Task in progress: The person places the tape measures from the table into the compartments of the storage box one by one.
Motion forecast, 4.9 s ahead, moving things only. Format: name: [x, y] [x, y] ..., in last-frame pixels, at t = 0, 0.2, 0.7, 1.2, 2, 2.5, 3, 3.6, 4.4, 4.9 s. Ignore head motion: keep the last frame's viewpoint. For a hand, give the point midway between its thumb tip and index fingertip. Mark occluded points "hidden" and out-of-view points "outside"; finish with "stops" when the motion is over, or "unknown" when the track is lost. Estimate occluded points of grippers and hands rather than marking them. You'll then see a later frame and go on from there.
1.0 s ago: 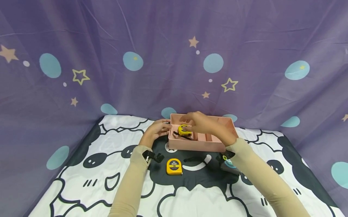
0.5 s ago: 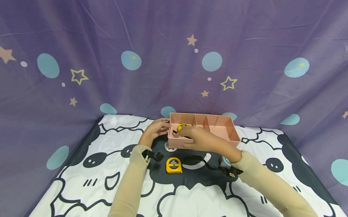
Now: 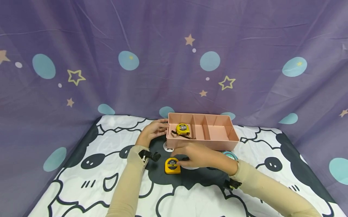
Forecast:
right hand: [170, 161] [169, 165] [166, 169] [165, 168] [165, 171] [165, 173] [165, 172] stops

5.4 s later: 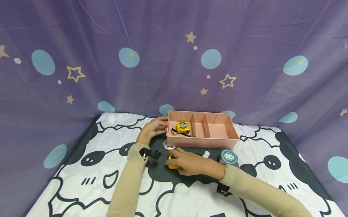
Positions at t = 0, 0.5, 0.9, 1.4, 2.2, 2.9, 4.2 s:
orange-yellow tape measure without strap: [174, 162] [176, 162] [179, 161] [181, 161] [186, 158] [188, 153] [198, 126]
right hand: [167, 168] [170, 167] [173, 167] [175, 166] [178, 163] [181, 157] [192, 130]

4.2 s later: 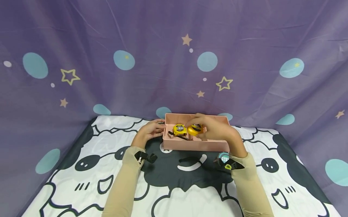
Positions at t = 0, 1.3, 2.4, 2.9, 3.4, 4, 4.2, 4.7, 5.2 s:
orange-yellow tape measure without strap: [195, 129] [201, 113] [205, 114] [201, 117] [199, 120] [198, 121] [198, 122] [199, 122] [198, 126]
right hand: [188, 133] [194, 115] [197, 116] [194, 118] [192, 122] [191, 124] [192, 123] [193, 125] [193, 128]

